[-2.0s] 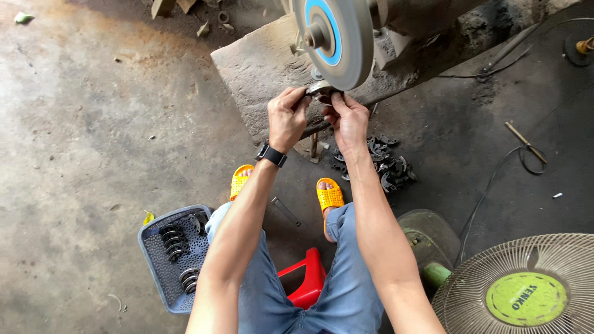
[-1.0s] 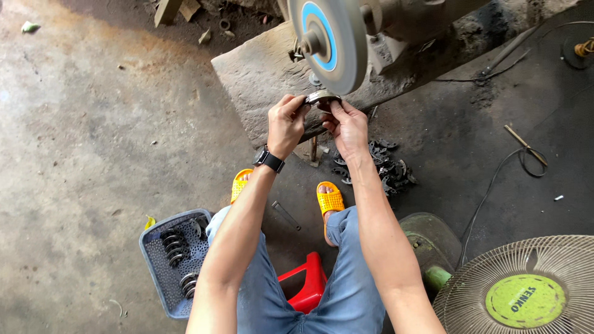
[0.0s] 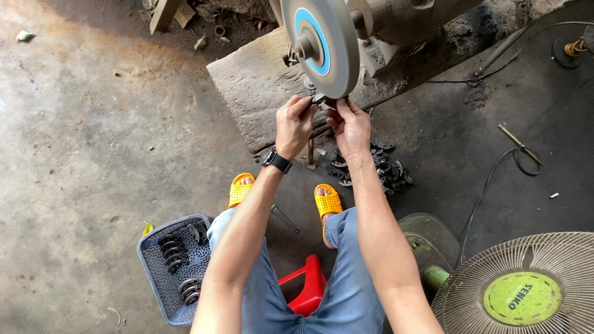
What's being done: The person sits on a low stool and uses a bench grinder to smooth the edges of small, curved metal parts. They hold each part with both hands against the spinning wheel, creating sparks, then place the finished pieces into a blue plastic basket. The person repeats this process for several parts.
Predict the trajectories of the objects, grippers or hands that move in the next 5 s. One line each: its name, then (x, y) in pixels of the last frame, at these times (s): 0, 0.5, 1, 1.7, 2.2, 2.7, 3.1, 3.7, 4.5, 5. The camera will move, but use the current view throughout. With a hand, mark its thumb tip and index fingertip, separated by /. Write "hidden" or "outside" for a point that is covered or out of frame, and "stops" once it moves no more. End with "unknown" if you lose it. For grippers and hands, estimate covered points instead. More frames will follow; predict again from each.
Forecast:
curved metal brake shoe: (323, 99) (316, 99) (330, 100) (307, 102) (328, 98) (315, 101) (310, 103) (308, 97) (299, 106) (329, 102)
left hand: (314, 104)/(316, 101) (303, 108)/(303, 104) (318, 105)/(319, 103) (296, 122)/(300, 117) (313, 102)/(317, 97) (301, 114)/(301, 111) (299, 120)/(299, 118) (297, 113)/(302, 112) (285, 119)/(286, 114) (315, 107)/(316, 103)
right hand: (339, 97)/(335, 95) (327, 104)/(321, 104) (343, 99)/(337, 102) (319, 102)/(315, 102) (343, 99)/(337, 100) (328, 100)/(326, 100) (321, 105)/(320, 104) (320, 97)/(319, 96) (310, 110)/(310, 108) (339, 103)/(335, 104)

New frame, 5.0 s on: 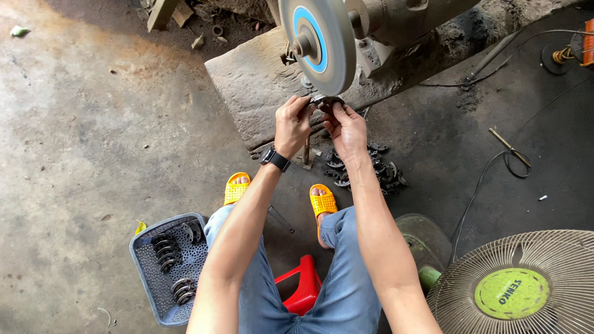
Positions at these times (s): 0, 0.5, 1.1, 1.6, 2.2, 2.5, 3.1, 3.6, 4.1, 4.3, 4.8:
curved metal brake shoe: (326, 100) (318, 97) (303, 105) (310, 104) (321, 100) (319, 97) (277, 171) (270, 238) (304, 148) (311, 111) (306, 98)
left hand: (312, 105)/(313, 101) (309, 97)/(308, 96) (290, 113)/(288, 107) (299, 112)/(298, 106) (313, 99)/(313, 97) (309, 97)/(309, 96) (280, 193)/(279, 181) (280, 250)/(277, 237) (288, 162)/(292, 162) (298, 123)/(300, 126) (295, 114)/(297, 121)
right hand: (335, 102)/(331, 103) (330, 97)/(326, 99) (312, 109)/(310, 105) (320, 106)/(318, 103) (337, 102)/(331, 103) (331, 101)/(326, 102) (282, 155)/(273, 150) (273, 221)/(264, 209) (316, 143)/(318, 143) (323, 110)/(322, 110) (319, 97)/(318, 98)

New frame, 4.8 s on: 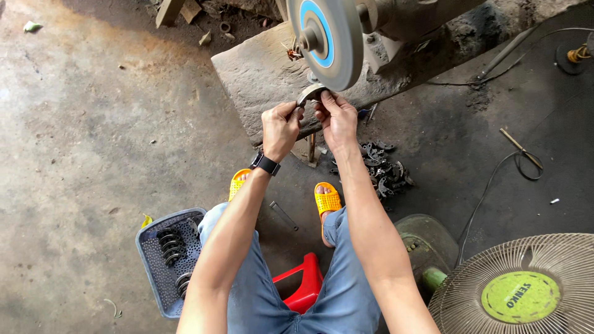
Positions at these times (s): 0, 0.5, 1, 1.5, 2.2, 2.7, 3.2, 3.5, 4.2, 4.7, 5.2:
curved metal brake shoe: (311, 92) (308, 91) (310, 94) (310, 115) (122, 277) (173, 292) (180, 285) (182, 289) stops
left hand: (300, 108)/(302, 115) (298, 108)/(300, 111) (299, 110)/(300, 112) (302, 137)/(304, 126) (140, 283)/(138, 290) (175, 304)/(170, 287) (178, 294)/(180, 292) (187, 278)/(186, 275) (304, 206)/(309, 197) (308, 190)/(312, 181) (319, 198)/(323, 190)
right hand: (324, 92)/(323, 93) (322, 91)/(321, 93) (323, 94)/(323, 96) (319, 110)/(318, 110) (317, 168)/(317, 167) (332, 166)/(333, 165) (332, 164)/(334, 162) (327, 164)/(327, 164) (363, 226)/(360, 223) (352, 182)/(352, 183) (381, 161)/(384, 164)

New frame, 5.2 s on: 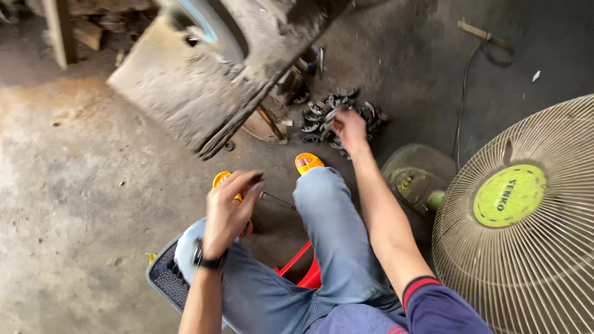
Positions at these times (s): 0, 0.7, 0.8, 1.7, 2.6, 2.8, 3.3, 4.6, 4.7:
curved metal brake shoe: (334, 115) (251, 80) (248, 76) (234, 68) (229, 71) (224, 74) (222, 76) (228, 76) (230, 75)
left hand: (263, 183)/(264, 173) (243, 106)/(236, 94) (241, 99)/(233, 86) (228, 73)/(226, 74) (226, 75)/(223, 76) (223, 80)/(220, 80) (221, 85)/(218, 84) (227, 86)/(223, 81) (226, 84)/(224, 81)
right hand: (336, 112)/(341, 114) (261, 79)/(262, 73) (261, 74)/(263, 69) (251, 61)/(251, 60) (248, 63)/(249, 63) (241, 62)/(242, 60) (238, 65)/(238, 63) (244, 64)/(243, 64) (246, 63)/(245, 64)

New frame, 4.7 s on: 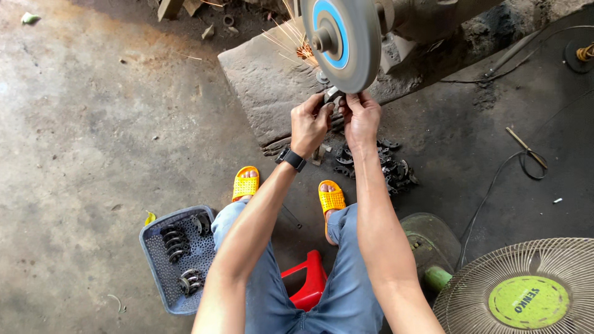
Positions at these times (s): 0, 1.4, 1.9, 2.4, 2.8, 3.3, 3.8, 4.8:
curved metal brake shoe: (332, 94) (326, 94) (331, 92) (331, 92) (310, 94) (323, 91) stops
left hand: (329, 101)/(329, 97) (322, 109)/(324, 109) (329, 103)/(327, 104) (325, 104)/(326, 101) (301, 111)/(299, 104) (313, 108)/(314, 100) (317, 105)/(317, 99) (308, 107)/(309, 100)
right hand: (348, 89)/(346, 89) (338, 90)/(336, 91) (346, 88)/(342, 88) (344, 90)/(340, 90) (319, 93)/(316, 92) (331, 92)/(329, 91) (335, 92)/(332, 91) (329, 90)/(327, 89)

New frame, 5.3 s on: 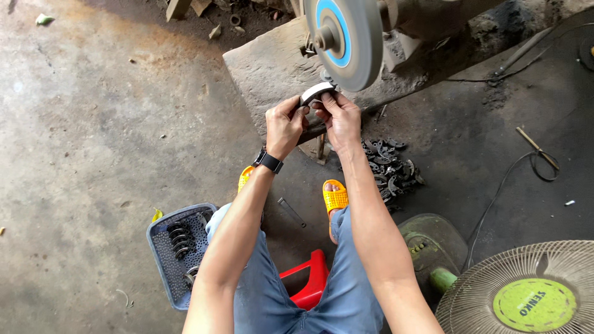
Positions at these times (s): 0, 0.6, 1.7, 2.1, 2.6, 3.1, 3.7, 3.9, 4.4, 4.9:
curved metal brake shoe: (316, 91) (320, 91) (331, 93) (325, 90) (321, 93) (341, 95) (345, 95) (340, 94) (319, 107) (323, 93)
left hand: (302, 107)/(303, 101) (314, 104)/(314, 96) (327, 103)/(326, 96) (321, 100)/(320, 93) (313, 108)/(313, 100) (338, 101)/(338, 97) (344, 98)/(343, 97) (338, 103)/(339, 100) (307, 122)/(305, 109) (316, 108)/(318, 106)
right hand: (324, 93)/(322, 91) (333, 92)/(330, 90) (346, 92)/(345, 90) (340, 92)/(339, 89) (332, 93)/(331, 92) (359, 90)/(358, 91) (365, 88)/(362, 89) (359, 86)/(355, 88) (327, 107)/(325, 104) (336, 94)/(333, 91)

